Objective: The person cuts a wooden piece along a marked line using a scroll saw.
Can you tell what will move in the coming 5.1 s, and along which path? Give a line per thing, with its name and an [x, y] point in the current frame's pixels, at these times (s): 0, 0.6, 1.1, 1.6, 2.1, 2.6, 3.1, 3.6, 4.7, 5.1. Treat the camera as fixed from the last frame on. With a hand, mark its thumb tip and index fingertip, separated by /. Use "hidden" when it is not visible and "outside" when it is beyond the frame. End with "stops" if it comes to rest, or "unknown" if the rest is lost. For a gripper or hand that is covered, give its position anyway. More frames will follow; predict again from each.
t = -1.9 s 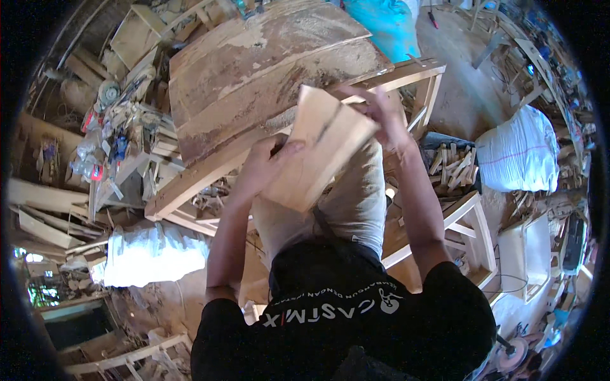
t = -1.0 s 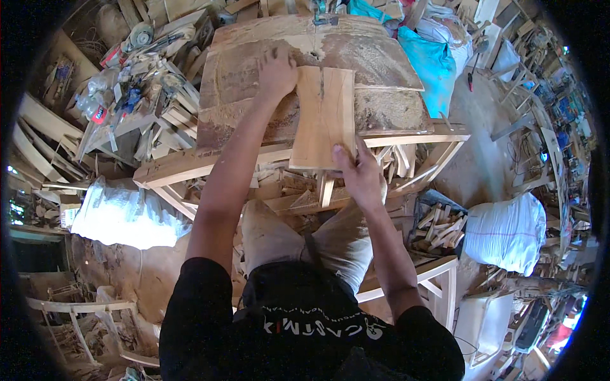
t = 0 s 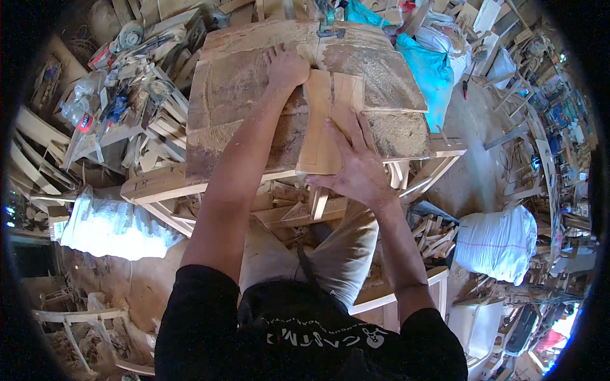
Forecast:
light wooden board with curved edge: [330, 120] [331, 114] [330, 107] [331, 108] [332, 108] [332, 107] [336, 106] [337, 104] stops
right hand: [313, 179]/[331, 120] [312, 169]/[329, 113] [312, 163]/[327, 108] [311, 165]/[329, 109] [313, 163]/[328, 107] [315, 162]/[329, 106] [320, 161]/[332, 103] [322, 158]/[332, 102] [328, 152]/[335, 98] [328, 151]/[335, 96]

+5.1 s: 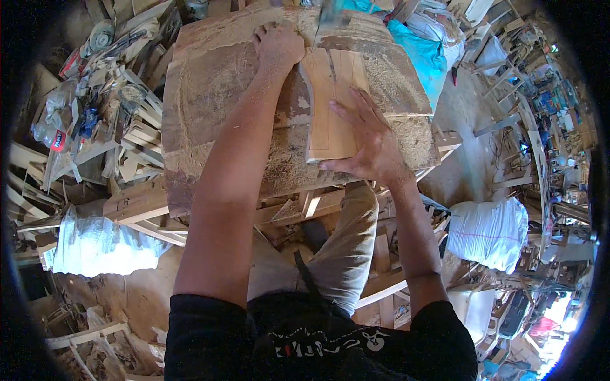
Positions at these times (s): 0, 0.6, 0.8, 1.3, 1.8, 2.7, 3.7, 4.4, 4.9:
light wooden board with curved edge: [337, 102] [336, 100] [334, 100] [333, 96] [331, 94] [328, 91] [328, 87] [316, 83] [319, 82]
left hand: [294, 37]/[279, 26] [294, 36]/[277, 26] [290, 34]/[274, 25] [293, 34]/[281, 23] [292, 33]/[279, 21] [289, 30]/[275, 22] [288, 28]/[274, 20] [277, 28]/[266, 20] [287, 26]/[275, 15]
right hand: [327, 165]/[335, 102] [327, 162]/[335, 99] [325, 160]/[332, 97] [327, 156]/[332, 96] [324, 156]/[329, 94] [317, 151]/[327, 90] [318, 144]/[326, 85] [306, 141]/[312, 80] [307, 138]/[319, 78]

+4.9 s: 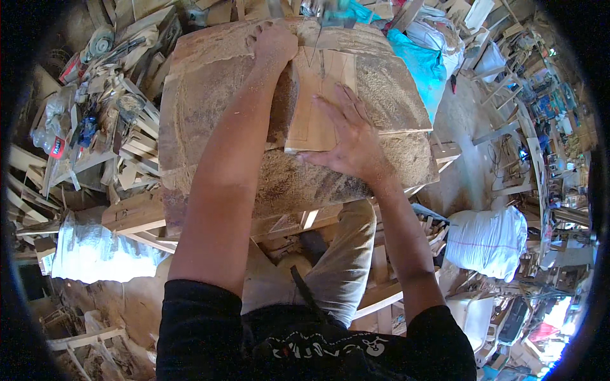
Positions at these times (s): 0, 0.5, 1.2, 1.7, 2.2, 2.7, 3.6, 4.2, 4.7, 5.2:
light wooden board with curved edge: [319, 97] [312, 95] [323, 94] [319, 92] [314, 91] [315, 90] [306, 80] [321, 90] [310, 85] [313, 83]
left hand: [288, 38]/[276, 26] [282, 34]/[272, 24] [302, 35]/[294, 27] [300, 32]/[295, 23] [302, 31]/[298, 27] [307, 36]/[305, 30] [303, 31]/[305, 25] [305, 33]/[305, 24] [294, 32]/[297, 24] [291, 35]/[300, 23]
right hand: [306, 156]/[319, 96] [293, 154]/[318, 93] [298, 148]/[334, 92] [290, 146]/[327, 90] [278, 140]/[318, 87] [270, 132]/[321, 87] [265, 125]/[315, 82] [312, 110]/[347, 86] [300, 100]/[333, 79] [318, 97]/[334, 74]

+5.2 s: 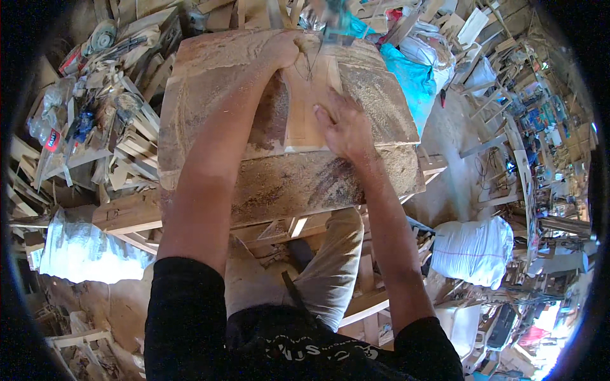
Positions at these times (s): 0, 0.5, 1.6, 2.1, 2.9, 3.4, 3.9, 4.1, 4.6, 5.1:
light wooden board with curved edge: [312, 95] [319, 93] [316, 90] [314, 89] [313, 89] [309, 85] [309, 88] [312, 85] stops
left hand: [294, 47]/[303, 37] [296, 52]/[294, 51] [297, 43]/[305, 36] [291, 41]/[299, 34] [289, 46]/[284, 40] [289, 37]/[286, 30] [304, 41]/[302, 33] [306, 40]/[303, 33] [293, 54]/[286, 45] [294, 49]/[276, 49]
right hand: [317, 109]/[333, 89] [331, 105]/[338, 88] [332, 101]/[337, 82] [332, 98]/[333, 84] [332, 97]/[333, 82] [329, 96]/[340, 82] [322, 91]/[337, 84] [322, 92]/[337, 82] [328, 86]/[329, 70] [333, 83]/[330, 68]

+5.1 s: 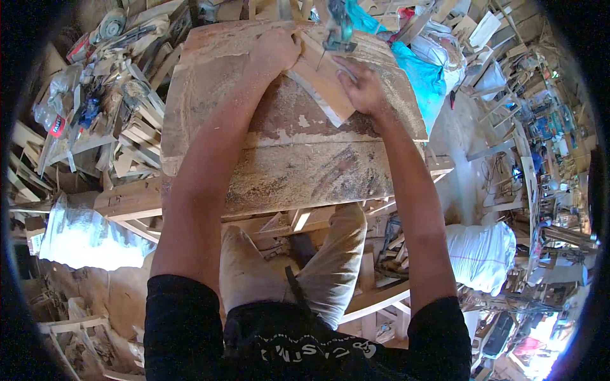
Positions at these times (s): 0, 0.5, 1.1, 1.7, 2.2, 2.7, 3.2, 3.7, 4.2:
light wooden board with curved edge: [317, 74] [318, 73] [317, 71] [317, 69] [318, 66] [320, 65] [319, 66] [312, 62] [318, 63]
left hand: [299, 39]/[281, 39] [298, 34]/[290, 28] [299, 31]/[293, 24] [303, 29]/[297, 24] [305, 25]/[302, 20] [310, 26]/[310, 19] [309, 25]/[308, 18] [302, 20]/[303, 12] [307, 22]/[309, 15]

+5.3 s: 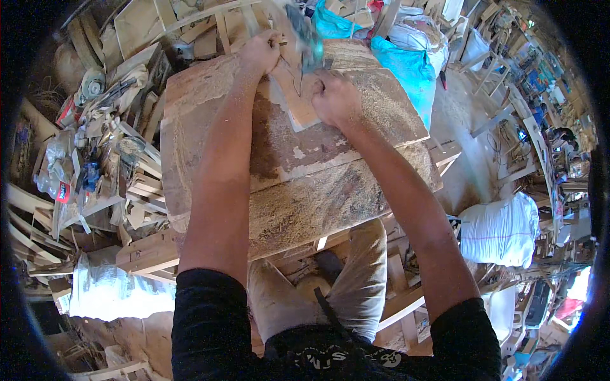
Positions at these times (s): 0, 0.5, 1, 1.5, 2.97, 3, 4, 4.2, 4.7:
light wooden board with curved edge: [295, 84] [302, 83] [281, 76] [281, 77] [298, 75] [299, 76] [298, 74] [296, 72] [293, 71]
left hand: [276, 43]/[275, 34] [290, 42]/[288, 33] [274, 53]/[268, 48] [278, 58]/[270, 53] [279, 65]/[261, 55] stops
right hand: [319, 87]/[316, 72] [312, 89]/[318, 82] [294, 91]/[304, 79] [290, 90]/[304, 82] [314, 79]/[315, 67] [315, 79]/[316, 67] [318, 81]/[315, 69] [316, 82]/[316, 71] [311, 82]/[311, 68]

